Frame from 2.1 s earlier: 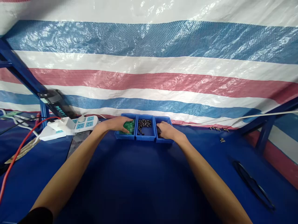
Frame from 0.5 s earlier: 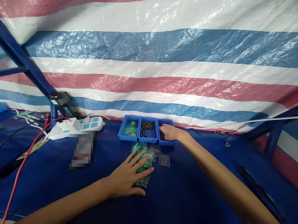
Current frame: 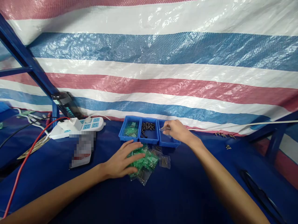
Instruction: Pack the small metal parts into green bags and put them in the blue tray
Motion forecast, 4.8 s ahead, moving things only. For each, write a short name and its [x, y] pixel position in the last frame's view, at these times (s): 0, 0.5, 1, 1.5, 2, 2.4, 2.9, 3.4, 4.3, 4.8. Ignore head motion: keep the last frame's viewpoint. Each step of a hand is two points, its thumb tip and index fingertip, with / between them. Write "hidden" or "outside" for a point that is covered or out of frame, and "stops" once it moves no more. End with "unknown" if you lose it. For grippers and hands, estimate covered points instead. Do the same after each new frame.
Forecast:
blue plastic tray: [149, 131] [149, 131] [149, 131] [149, 131] [149, 131] [149, 131] [149, 130] [150, 123] [154, 140] [149, 146]
heap of small metal parts: [148, 127] [148, 127] [148, 127] [148, 127] [148, 127] [148, 127] [148, 127] [149, 118] [153, 143] [153, 152]
left hand: [137, 167]/[145, 154] [130, 136]/[137, 128] [134, 130]/[136, 127] [133, 132]/[136, 125] [133, 122]/[136, 117] [143, 168]/[151, 153] [140, 146]/[144, 140] [143, 137]/[142, 137] [155, 163]/[140, 135] [153, 160]/[148, 147]
right hand: [164, 133]/[165, 133] [154, 145]/[151, 139] [157, 144]/[154, 137] [160, 142]/[157, 135] [161, 139]/[158, 134] [161, 136]/[159, 134] [156, 142]/[155, 139] [158, 136]/[157, 136] [159, 148]/[163, 138] [156, 161]/[160, 145]

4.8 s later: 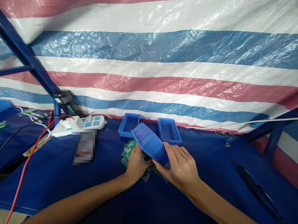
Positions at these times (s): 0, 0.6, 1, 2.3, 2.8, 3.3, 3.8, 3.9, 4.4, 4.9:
blue plastic tray: [150, 143] [159, 120] [148, 125] [149, 127] stops
bunch of green plastic bags: [135, 156] [135, 156] [135, 156] [135, 156] [143, 160] [139, 154] [137, 155] [137, 157] [142, 161] [143, 160]
bunch of clear bags of screws: [161, 162] [161, 162] [161, 162] [161, 162] [156, 160] [157, 154] [160, 154] [159, 154] [156, 160] [156, 154]
heap of small metal parts: [153, 149] [152, 157] [152, 161] [152, 161] [151, 161] [152, 163] [151, 164] [150, 167] [152, 164] hidden
left hand: [153, 157]/[149, 145] [158, 158]/[156, 144] [147, 149]/[149, 145] [140, 136]/[137, 134] [143, 195]/[153, 168] [144, 165]/[150, 160] [142, 167]/[146, 152] [141, 175]/[146, 155] [134, 183]/[144, 156] [144, 179]/[147, 153]
right hand: [156, 157]/[160, 142] [163, 123]/[167, 120] [156, 119]/[160, 122] [159, 137]/[158, 129] [160, 189]/[157, 159] [161, 162]/[154, 158] [156, 157]/[150, 150] [155, 164]/[149, 152] [156, 186]/[152, 157] [148, 170]/[149, 148]

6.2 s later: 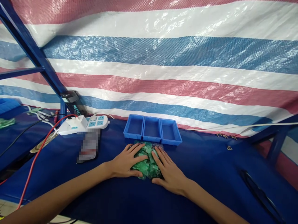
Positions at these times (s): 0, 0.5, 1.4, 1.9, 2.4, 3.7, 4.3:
bunch of clear bags of screws: [158, 152] [157, 152] [157, 150] hidden hidden [168, 177] [168, 177]
left hand: [142, 177]/[149, 156] [142, 177]/[150, 155] [143, 175]/[150, 153] [138, 175]/[147, 150] [141, 171]/[148, 146] [150, 138]/[149, 139] [144, 140]/[145, 138]

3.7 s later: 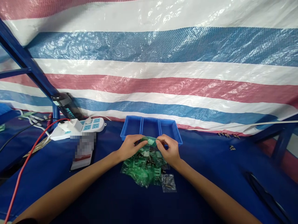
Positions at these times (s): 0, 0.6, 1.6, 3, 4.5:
left hand: [148, 142]/[147, 142] [142, 143]/[143, 141] [146, 142]/[147, 140] [143, 140]/[143, 137] [147, 146]/[148, 143]
right hand: [158, 141]/[158, 144] [156, 146]/[153, 144] [152, 143]/[153, 147] [156, 148]/[155, 148] [154, 145]/[153, 145]

